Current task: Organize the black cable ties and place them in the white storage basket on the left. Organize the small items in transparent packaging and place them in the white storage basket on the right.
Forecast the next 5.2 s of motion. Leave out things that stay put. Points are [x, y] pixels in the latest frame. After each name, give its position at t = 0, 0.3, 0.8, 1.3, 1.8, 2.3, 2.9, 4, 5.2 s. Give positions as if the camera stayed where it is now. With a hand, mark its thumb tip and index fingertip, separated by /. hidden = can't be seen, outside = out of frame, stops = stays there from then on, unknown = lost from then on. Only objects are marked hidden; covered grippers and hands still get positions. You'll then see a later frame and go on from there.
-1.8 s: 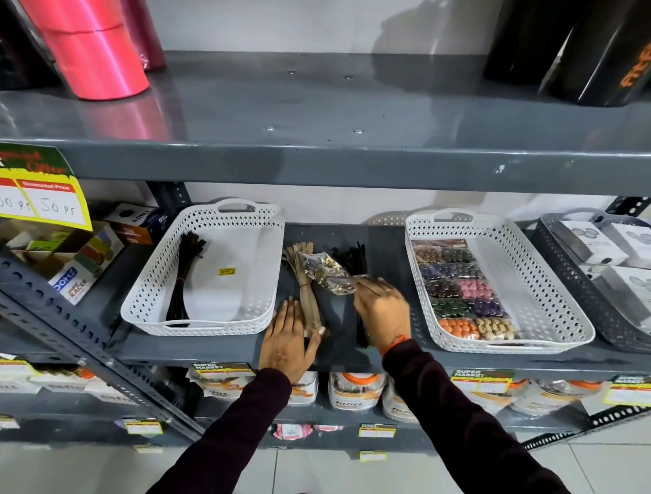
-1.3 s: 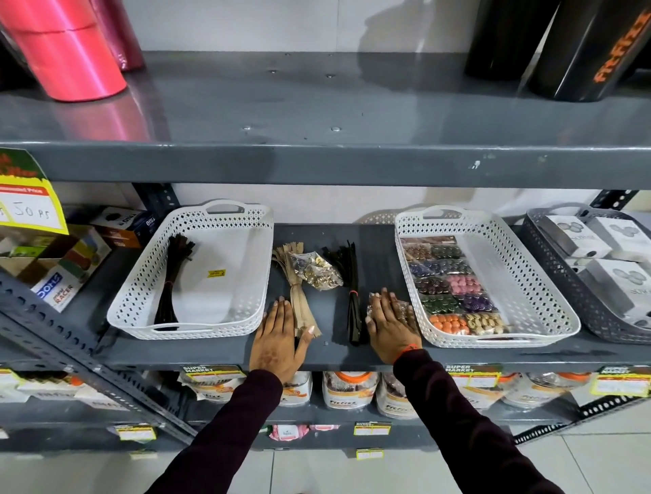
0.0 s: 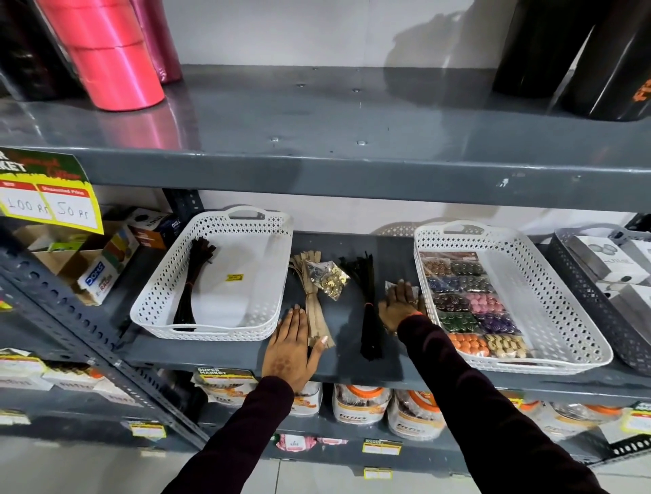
clear packet of metallic trinkets: hidden [405, 322] [405, 322] [405, 322] hidden hidden hidden [399, 324] [474, 338]
clear packet of gold trinkets: [331, 280] [329, 284] [336, 305] [399, 266] [402, 275] stops
clear packet of dark trinkets: [318, 271] [318, 271] [318, 271] [318, 271] [319, 272] [345, 256] [397, 290] [406, 293] [406, 293]
left hand: [322, 336]/[300, 310] [322, 335]/[300, 306] [324, 335]/[301, 308] [323, 336]/[300, 309] [322, 337]/[299, 308] [324, 336]/[300, 308] [322, 336]/[300, 310] [347, 329]/[326, 302] [384, 345]/[359, 320]
right hand: [383, 302]/[393, 285] [347, 295]/[335, 265] [349, 297]/[345, 296] [391, 272]/[393, 260] [330, 277]/[328, 253] [354, 259]/[357, 246] [381, 293]/[390, 274] [403, 335]/[395, 304] [467, 342]/[456, 335]

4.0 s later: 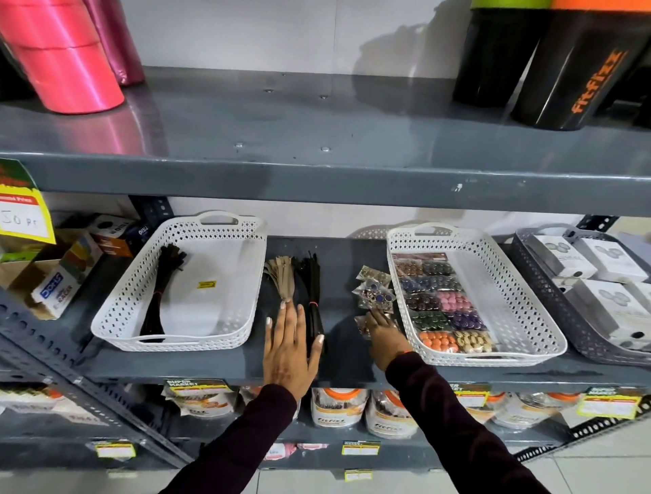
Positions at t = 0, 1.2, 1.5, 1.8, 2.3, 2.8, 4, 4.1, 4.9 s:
clear packet of metallic trinkets: [368, 324] [432, 336] [436, 342] stops
clear packet of silvery trinkets: [370, 303] [370, 303] [370, 303] [370, 303] [370, 303] [370, 303] [422, 317] stops
clear packet of gold trinkets: [373, 276] [373, 276] [373, 276] [373, 276] [373, 276] [373, 276] [373, 276] [373, 276] [361, 284]
clear packet of dark trinkets: [377, 294] [377, 294] [366, 291] [365, 293] [474, 331] [472, 342] stops
left hand: [320, 332]/[299, 305] [356, 345]/[332, 322] [353, 346]/[329, 322] [353, 347]/[329, 322] [354, 349]/[329, 325] [356, 345]/[328, 327] [355, 349]/[329, 329] stops
right hand: [375, 334]/[367, 305] [435, 339]/[425, 332] [365, 297]/[366, 287] [373, 293]/[367, 290] [480, 330]/[469, 323] [449, 308]/[446, 305] [435, 314]/[429, 316] [432, 314]/[421, 311] [365, 288]/[362, 288]

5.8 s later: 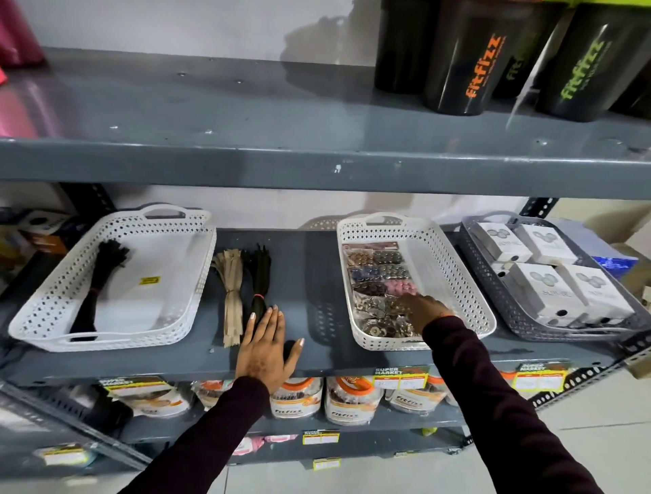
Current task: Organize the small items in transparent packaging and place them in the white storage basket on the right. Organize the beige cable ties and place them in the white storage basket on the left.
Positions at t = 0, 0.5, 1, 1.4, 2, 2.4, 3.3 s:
beige cable tie bundle: [232, 295] [232, 295] [226, 274] [207, 243] [138, 284] [128, 282] [128, 282]
black cable tie bundle: [258, 293] [258, 293] [258, 293] [258, 293] [258, 293] [261, 288] [187, 275]
left hand: [301, 335]/[277, 321] [213, 298]/[193, 279] [89, 312]/[80, 297] [97, 311]/[89, 305] [97, 312]/[92, 310] [87, 306]/[90, 304] [88, 309]/[84, 305]
right hand: [410, 305]/[398, 295] [318, 275]/[316, 270] [237, 285]/[235, 260] [219, 220]/[227, 216] [142, 274]/[163, 271] [247, 282]/[265, 276] [186, 269]/[197, 252]

